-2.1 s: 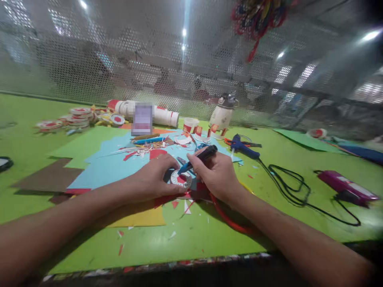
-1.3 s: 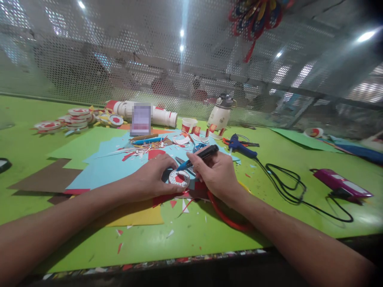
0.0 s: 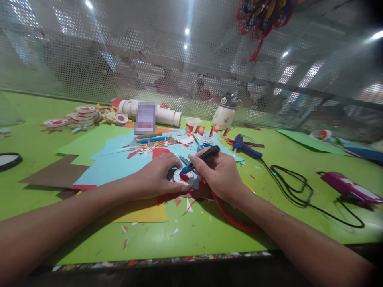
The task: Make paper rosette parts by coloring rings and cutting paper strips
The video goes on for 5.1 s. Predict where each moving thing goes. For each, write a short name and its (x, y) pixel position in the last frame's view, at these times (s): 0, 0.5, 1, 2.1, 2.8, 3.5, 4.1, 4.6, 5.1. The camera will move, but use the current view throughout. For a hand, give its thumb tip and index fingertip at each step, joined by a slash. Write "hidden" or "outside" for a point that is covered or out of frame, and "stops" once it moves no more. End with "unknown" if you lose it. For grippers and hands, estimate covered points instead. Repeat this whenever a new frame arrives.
black marker with blue tip: (200, 160) (199, 160) (199, 159) (239, 126) (212, 144) (216, 140) (233, 131) (207, 153) (210, 153)
right hand: (189, 159)/(194, 165) (189, 159)/(196, 168) (189, 159)/(197, 168) (234, 121)/(237, 123) (205, 140)/(211, 153) (209, 138)/(212, 152) (232, 120)/(231, 137) (202, 143)/(212, 162) (205, 143)/(213, 161)

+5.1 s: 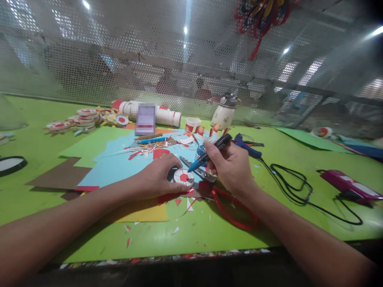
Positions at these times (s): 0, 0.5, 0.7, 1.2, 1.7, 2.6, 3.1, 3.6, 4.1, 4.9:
black marker with blue tip: (209, 154) (201, 157) (199, 158) (198, 160) (196, 163) (200, 158) (199, 158) (197, 158) (206, 153) (200, 156)
right hand: (204, 144)/(212, 161) (194, 153)/(199, 162) (194, 154)/(199, 164) (191, 155)/(199, 167) (186, 163)/(188, 168) (193, 154)/(199, 165) (191, 156)/(197, 165) (188, 159)/(191, 165) (201, 146)/(206, 160) (194, 154)/(197, 159)

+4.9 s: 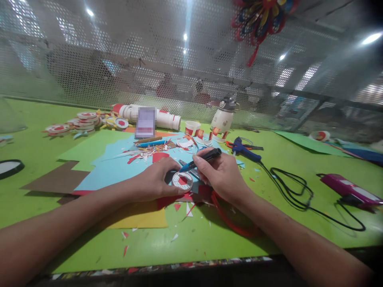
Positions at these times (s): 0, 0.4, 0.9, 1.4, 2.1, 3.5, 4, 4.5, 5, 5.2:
right hand: (194, 158)/(197, 163) (192, 160)/(196, 167) (191, 160)/(194, 167) (189, 161)/(197, 173) (194, 158)/(200, 170) (192, 161)/(200, 175) (192, 160)/(199, 172) (194, 158)/(201, 171) (194, 159)/(201, 172) (193, 158)/(202, 174)

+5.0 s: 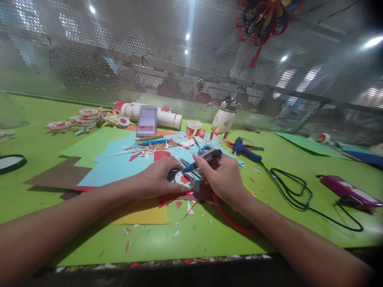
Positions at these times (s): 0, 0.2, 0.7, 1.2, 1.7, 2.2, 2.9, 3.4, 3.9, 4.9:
black marker with blue tip: (202, 161) (201, 161) (203, 161) (204, 161) (235, 137) (219, 143) (220, 142) (215, 148) (200, 159) (200, 159)
right hand: (196, 157)/(202, 170) (195, 157)/(204, 172) (196, 155)/(204, 170) (197, 155)/(205, 172) (232, 127)/(230, 136) (211, 143)/(217, 155) (212, 141)/(217, 152) (212, 141)/(216, 155) (194, 157)/(201, 169) (194, 156)/(201, 169)

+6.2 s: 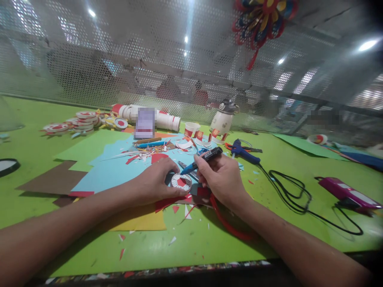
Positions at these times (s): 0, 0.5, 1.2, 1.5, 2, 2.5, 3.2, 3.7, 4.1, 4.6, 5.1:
black marker with blue tip: (201, 161) (199, 161) (198, 163) (198, 163) (196, 164) (207, 156) (198, 163) (197, 165) (197, 165) (201, 161) (199, 165)
right hand: (195, 158)/(202, 173) (194, 158)/(201, 173) (192, 160)/(199, 173) (192, 161)/(200, 175) (189, 165)/(194, 174) (200, 153)/(205, 166) (192, 161)/(199, 174) (190, 164)/(192, 171) (192, 166)/(193, 171) (195, 159)/(203, 175) (194, 165)/(195, 165)

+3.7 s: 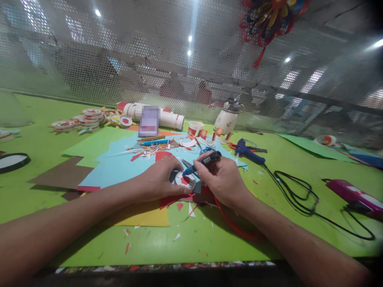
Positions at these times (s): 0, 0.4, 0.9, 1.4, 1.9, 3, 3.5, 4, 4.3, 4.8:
black marker with blue tip: (201, 163) (202, 163) (205, 160) (204, 163) (203, 165) (212, 157) (208, 161) (237, 138) (220, 147) (229, 141)
right hand: (195, 162)/(197, 169) (196, 164)/(198, 170) (199, 157)/(207, 173) (198, 163)/(199, 163) (197, 165)/(197, 165) (204, 158)/(205, 160) (203, 164)/(202, 162) (236, 132)/(237, 134) (212, 145)/(214, 152) (226, 134)/(228, 142)

